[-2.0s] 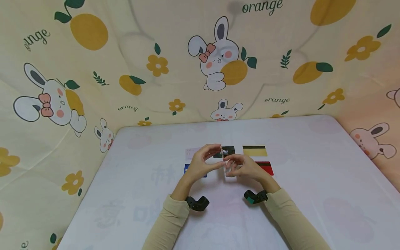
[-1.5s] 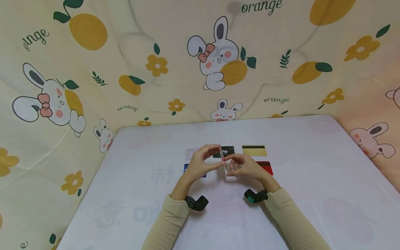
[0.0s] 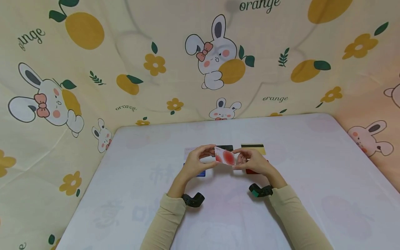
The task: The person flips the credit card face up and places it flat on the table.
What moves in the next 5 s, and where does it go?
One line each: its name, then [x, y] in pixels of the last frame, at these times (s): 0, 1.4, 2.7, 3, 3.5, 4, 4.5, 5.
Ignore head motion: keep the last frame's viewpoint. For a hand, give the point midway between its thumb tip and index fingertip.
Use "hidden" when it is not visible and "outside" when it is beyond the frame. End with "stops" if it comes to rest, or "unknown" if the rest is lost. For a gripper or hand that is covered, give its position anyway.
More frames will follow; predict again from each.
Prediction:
white and red card with red back: [225, 157] [225, 158] [224, 162] [225, 163] [224, 166] stops
left hand: [221, 154] [218, 158] [219, 164] [219, 165] stops

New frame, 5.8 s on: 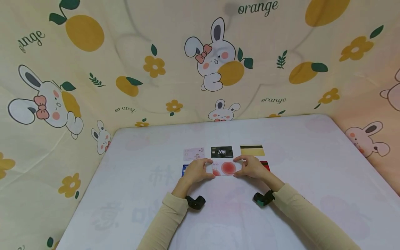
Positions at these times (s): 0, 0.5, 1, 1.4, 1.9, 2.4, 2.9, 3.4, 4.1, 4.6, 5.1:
left hand: [218, 169] [224, 164] [237, 158] [245, 155] [248, 150] stops
right hand: [237, 167] [242, 163] [256, 153] [263, 150] [265, 150] [264, 150] [264, 151] [265, 150] [265, 149] [264, 148] [264, 146]

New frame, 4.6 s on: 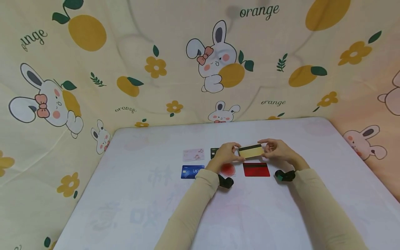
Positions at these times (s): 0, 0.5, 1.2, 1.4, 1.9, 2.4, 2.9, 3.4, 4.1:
gold card with black stripe: [251, 151] [252, 151] [250, 149] [250, 150] [250, 149] [250, 148] [250, 146] [250, 142] [254, 139]
left hand: [247, 153] [247, 153] [251, 150] [253, 148] [255, 147] [256, 147] [256, 145] [255, 141] [258, 138]
right hand: [264, 149] [263, 148] [262, 148] [261, 148] [259, 148] [259, 147] [261, 148] [256, 150] [255, 152]

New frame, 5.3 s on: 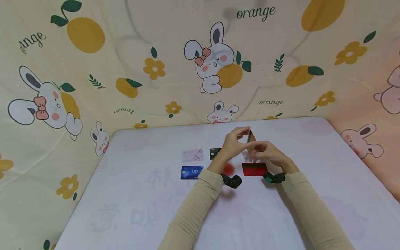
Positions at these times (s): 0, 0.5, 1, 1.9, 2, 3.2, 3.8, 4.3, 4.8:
gold card with black stripe: [251, 140] [251, 140] [251, 140] [249, 142] [249, 142] [251, 145] stops
left hand: [256, 135] [256, 136] [256, 136] [252, 137] [252, 138] [249, 142] [248, 144] [247, 146] [246, 147]
right hand: [253, 152] [253, 153] [254, 152] [256, 150] [257, 150] [260, 150] stops

